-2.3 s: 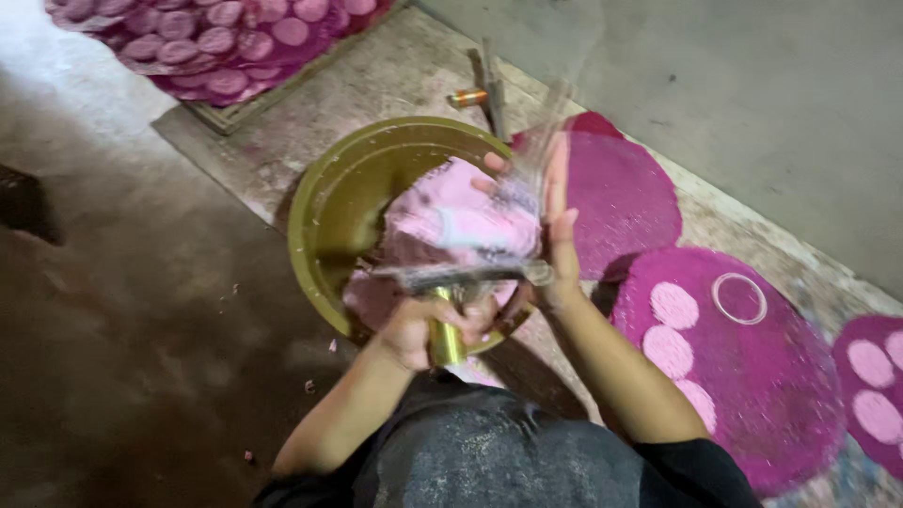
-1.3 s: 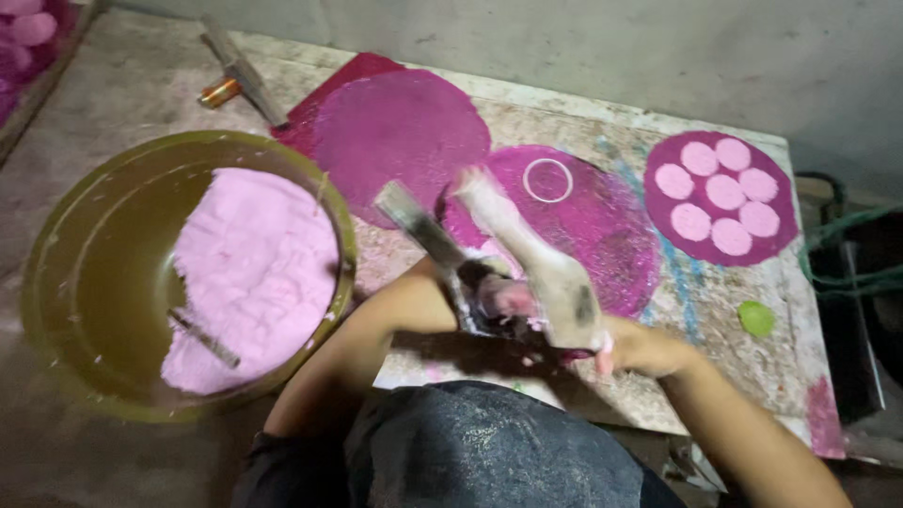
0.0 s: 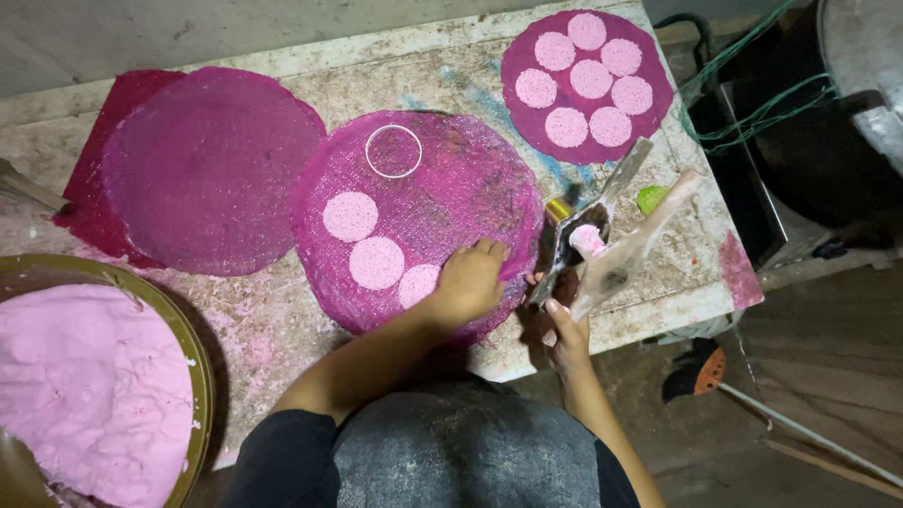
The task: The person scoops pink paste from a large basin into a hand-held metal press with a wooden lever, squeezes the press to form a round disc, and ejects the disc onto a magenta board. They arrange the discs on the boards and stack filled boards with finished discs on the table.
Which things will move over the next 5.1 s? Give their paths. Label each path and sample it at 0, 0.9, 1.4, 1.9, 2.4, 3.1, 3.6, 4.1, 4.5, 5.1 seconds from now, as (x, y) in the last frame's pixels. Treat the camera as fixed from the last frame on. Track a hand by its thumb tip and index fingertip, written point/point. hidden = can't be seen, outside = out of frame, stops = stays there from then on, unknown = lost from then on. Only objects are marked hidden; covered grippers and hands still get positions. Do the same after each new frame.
press body with brass cylinder: (581, 233) (627, 231) (619, 210) (597, 205) (559, 206) (407, 253) (373, 263) (362, 235) (376, 263) (364, 232)
wooden press lever with white plunger: (621, 261) (664, 269) (660, 248) (644, 240) (613, 230) (445, 199) (387, 223) (393, 210) (393, 226) (390, 205)
round magenta board with a few discs: (419, 223) (436, 231) (428, 218) (412, 214) stops
white ring mold: (392, 151) (410, 156) (364, 197) (361, 227) (369, 263) stops
left hand: (499, 283)/(499, 256) (351, 159)/(321, 145) (372, 270)/(338, 251) (384, 271)/(371, 250) (391, 278)/(358, 241) (286, 207)/(286, 171) (238, 207)/(252, 192) (250, 177)/(273, 168) (264, 198)/(276, 190) (241, 171)/(266, 166)
right hand: (551, 304)/(560, 266) (589, 302)/(602, 268) (579, 286)/(598, 245) (565, 290)/(584, 243) (558, 302)/(566, 255) (513, 206)/(515, 247) (433, 226)/(467, 276) (436, 221)/(477, 256) (435, 229)/(474, 277) (437, 217)/(445, 223)

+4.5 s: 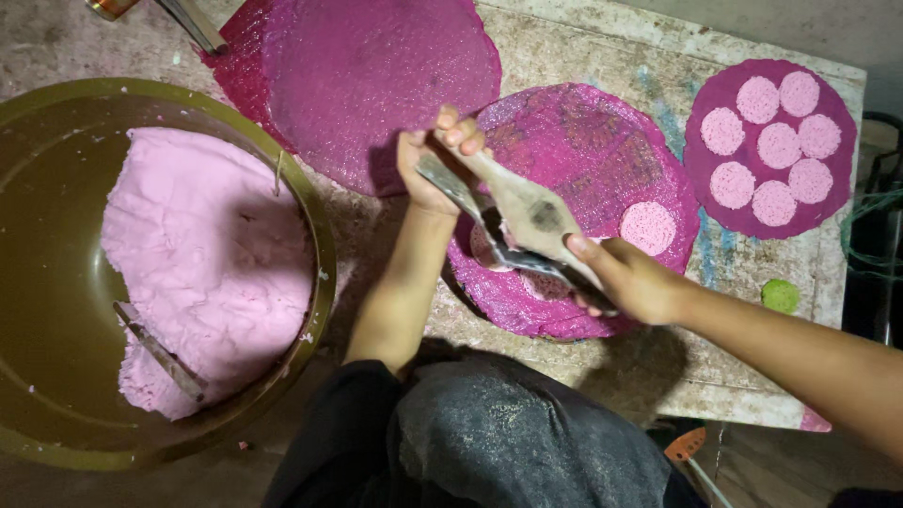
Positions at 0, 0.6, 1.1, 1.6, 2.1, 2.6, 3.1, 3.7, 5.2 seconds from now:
press body with brass cylinder: (501, 243) (501, 206) (604, 204) (663, 214) (632, 204) (525, 205) (494, 183) (479, 165) (688, 204)
wooden press lever with white plunger: (536, 214) (542, 192) (677, 213) (732, 233) (691, 214) (561, 176) (522, 158) (510, 145) (722, 212)
white ring mold: (495, 244) (495, 244) (496, 239) (500, 211) (495, 178) (497, 183) (497, 183) (497, 183) (492, 173)
left hand: (424, 129)/(442, 128) (421, 94)/(450, 101) (496, 279)/(485, 187) (496, 248)/(481, 166) (494, 212)/(498, 146) (410, 71)/(474, 77) (389, 75)/(421, 97) (379, 45)/(411, 76) (506, 198)/(474, 129)
right hand: (576, 236)/(579, 294) (578, 223)/(568, 226) (691, 296)/(624, 239) (725, 313)/(668, 241) (698, 289)/(630, 259) (602, 197)/(580, 240) (558, 175)/(577, 220) (540, 171)/(548, 190) (720, 278)/(675, 253)

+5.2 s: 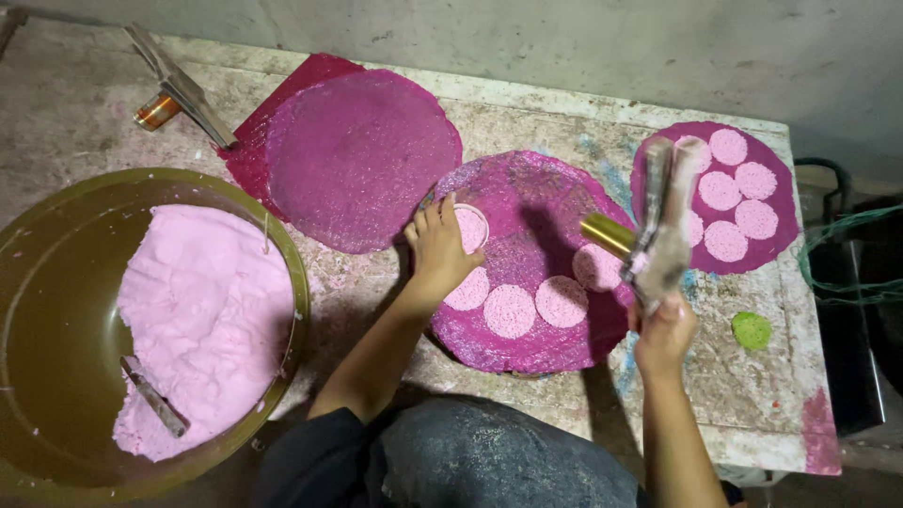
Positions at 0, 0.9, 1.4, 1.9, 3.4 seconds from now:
press body with brass cylinder: (638, 243) (442, 470) (177, 411) (32, 433) (161, 373)
wooden press lever with white plunger: (669, 247) (490, 484) (376, 402) outside (186, 273)
white ring mold: (463, 229) (536, 265) (536, 265) (536, 265) hidden
flat metal scraper: (154, 395) (154, 395) (154, 395) (154, 395) (188, 325)
left hand: (482, 252)/(447, 194) (449, 453)/(464, 439) (215, 446)/(250, 408) (86, 388)/(54, 389) (206, 341)/(165, 313)
right hand: (674, 305)/(638, 290) (534, 500)/(537, 421) (448, 357)/(427, 331) (197, 357)/(192, 346) (284, 316)/(271, 282)

